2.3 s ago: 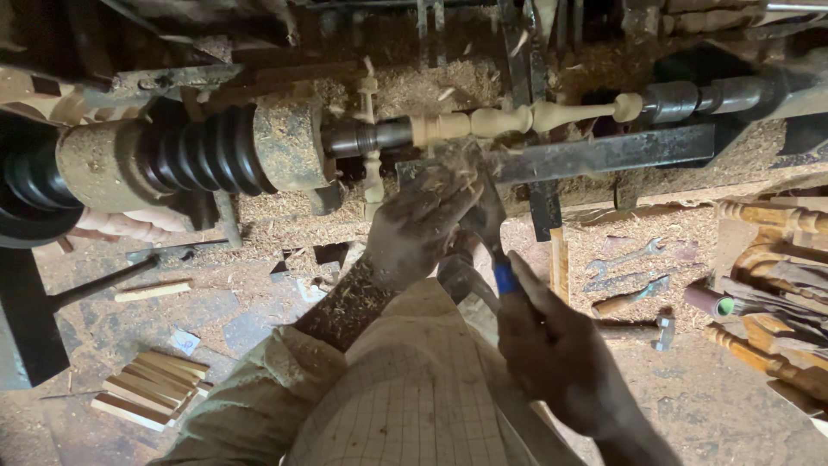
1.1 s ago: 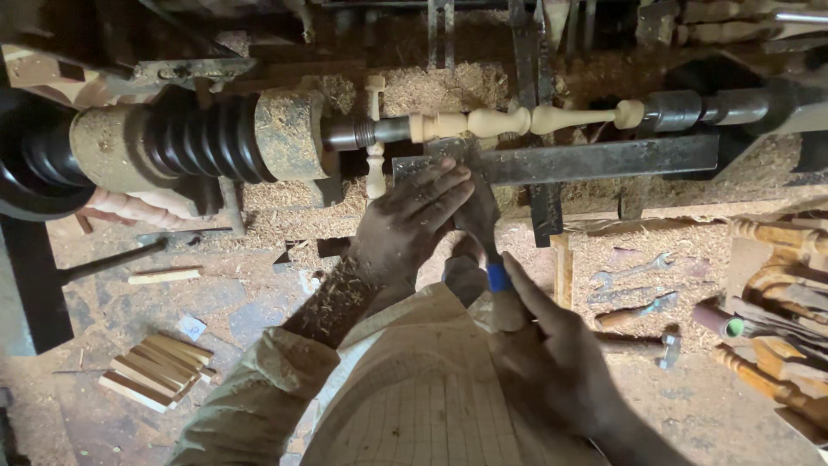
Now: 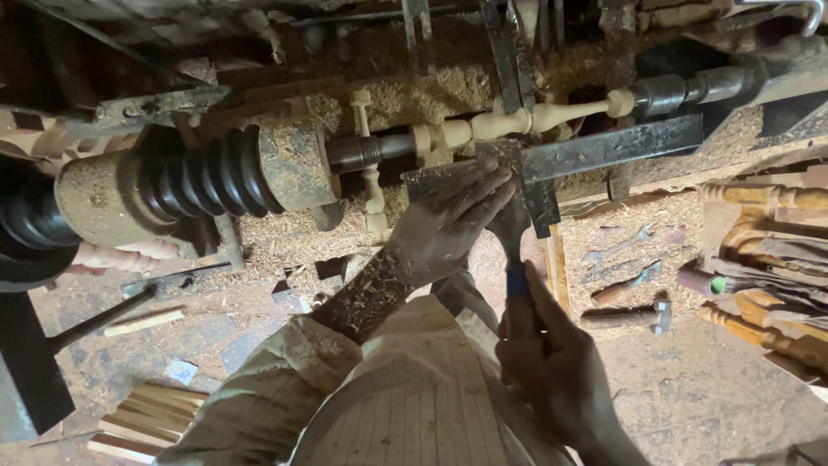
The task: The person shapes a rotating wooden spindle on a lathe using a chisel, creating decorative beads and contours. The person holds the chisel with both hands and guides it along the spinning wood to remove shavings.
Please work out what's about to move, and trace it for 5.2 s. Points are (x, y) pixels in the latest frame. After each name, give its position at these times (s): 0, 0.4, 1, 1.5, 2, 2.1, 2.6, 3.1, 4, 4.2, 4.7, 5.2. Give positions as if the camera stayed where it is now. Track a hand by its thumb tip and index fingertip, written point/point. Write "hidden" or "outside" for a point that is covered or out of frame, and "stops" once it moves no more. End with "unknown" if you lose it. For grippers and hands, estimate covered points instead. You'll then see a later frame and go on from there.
wide chisel with blue band and wooden handle: (515, 272) (468, 272) (501, 272) (543, 268) (547, 265) (547, 265) (559, 263) (540, 247) (490, 177) stops
left hand: (473, 206)/(509, 189) (477, 215)/(492, 182) (476, 212)/(499, 181) (485, 229)/(502, 178) (487, 205)/(500, 177) (488, 216)/(498, 179) (499, 216)/(515, 178) (459, 127)/(453, 121) (474, 101)/(453, 51) (486, 87)/(456, 52) (410, 153)/(390, 123) (378, 334)/(353, 354)
right hand: (506, 334)/(527, 263) (433, 320)/(456, 276) (482, 343)/(501, 243) (546, 351)/(536, 231) (543, 340)/(536, 231) (542, 335)/(533, 230) (563, 343)/(546, 234) (521, 281)/(520, 230) (538, 222)/(540, 203) (524, 218)/(539, 201) (542, 217)/(546, 197) (543, 203)/(557, 200)

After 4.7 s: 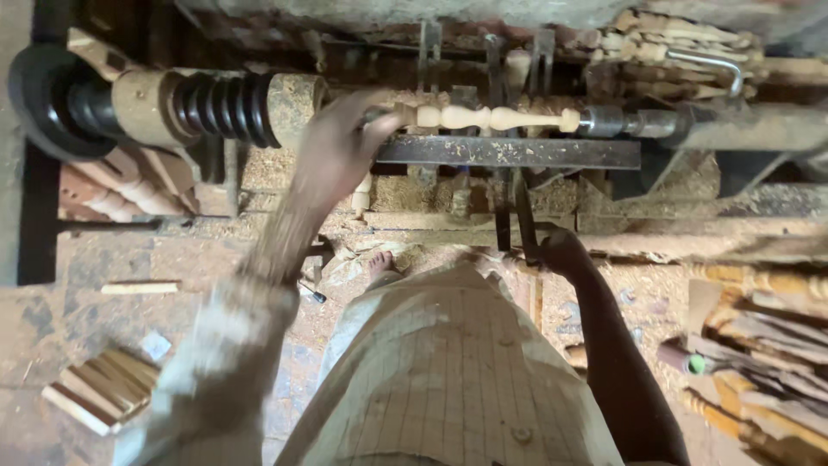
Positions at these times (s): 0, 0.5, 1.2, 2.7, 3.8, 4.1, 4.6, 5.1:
strip of sandpaper: hidden hidden hidden hidden hidden hidden (468, 263) (488, 240)
left hand: (391, 127)/(384, 106) (344, 326)/(316, 342) (357, 361)/(356, 358) (425, 259)/(415, 255) (498, 155)/(479, 142) (482, 253)/(458, 214) (446, 264)/(443, 255) (462, 204)/(467, 202)
right hand: (518, 245)/(526, 230) (521, 233)/(536, 234) (560, 202)/(573, 192) (579, 230)/(600, 195) (491, 249)/(506, 212) (491, 249)/(509, 209) (496, 291)/(495, 272) (499, 256)/(496, 239)

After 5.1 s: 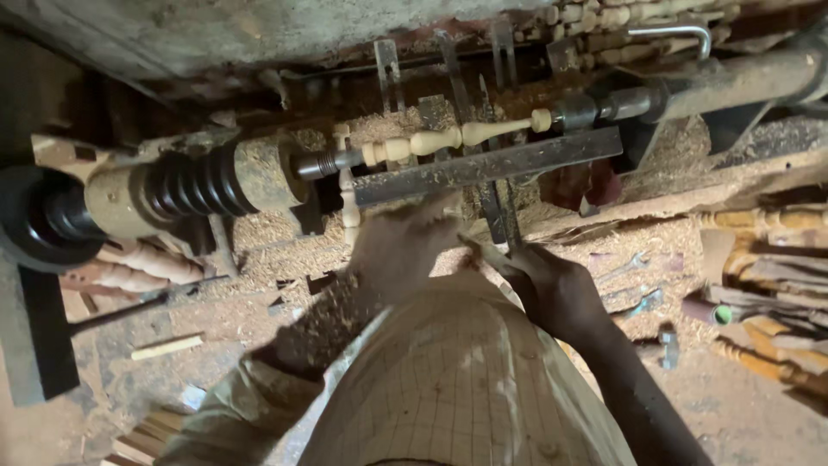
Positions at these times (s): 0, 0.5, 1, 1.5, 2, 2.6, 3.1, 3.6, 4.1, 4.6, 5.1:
strip of sandpaper: (485, 254) (413, 154) (409, 171) (393, 186) (397, 225) (379, 226) (385, 225) (392, 223) (398, 222) (396, 211) (394, 193)
left hand: (451, 225)/(456, 221) (388, 137)/(398, 130) (381, 167)/(399, 132) (412, 159)/(389, 165) (416, 182)/(397, 180) (389, 185)/(388, 193) (427, 188)/(419, 193) (542, 163)/(519, 164) (426, 182)/(412, 176) (421, 191)/(396, 186) (404, 170)/(403, 145)
right hand: (499, 268)/(493, 251) (415, 185)/(416, 170) (400, 222)/(404, 187) (383, 204)/(396, 179) (489, 325)/(505, 327) (443, 425)/(441, 428) (475, 409)/(476, 412) (481, 287)/(474, 276) (469, 275)/(466, 274) (380, 230)/(410, 198) (385, 223)/(424, 191)

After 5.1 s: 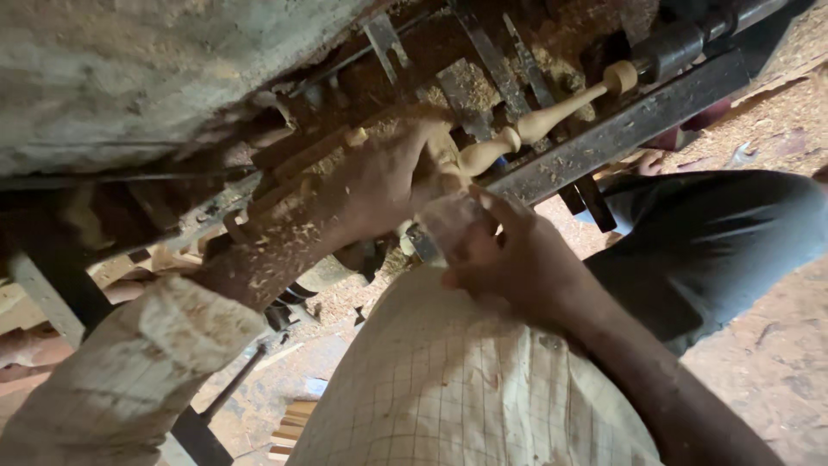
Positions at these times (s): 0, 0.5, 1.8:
strip of sandpaper: (449, 214) (459, 180) (463, 208)
left hand: (451, 179)/(440, 148) (454, 157)/(456, 113) (424, 192)/(422, 181)
right hand: (455, 262)/(483, 202) (485, 216)/(467, 175) (482, 226)/(470, 196)

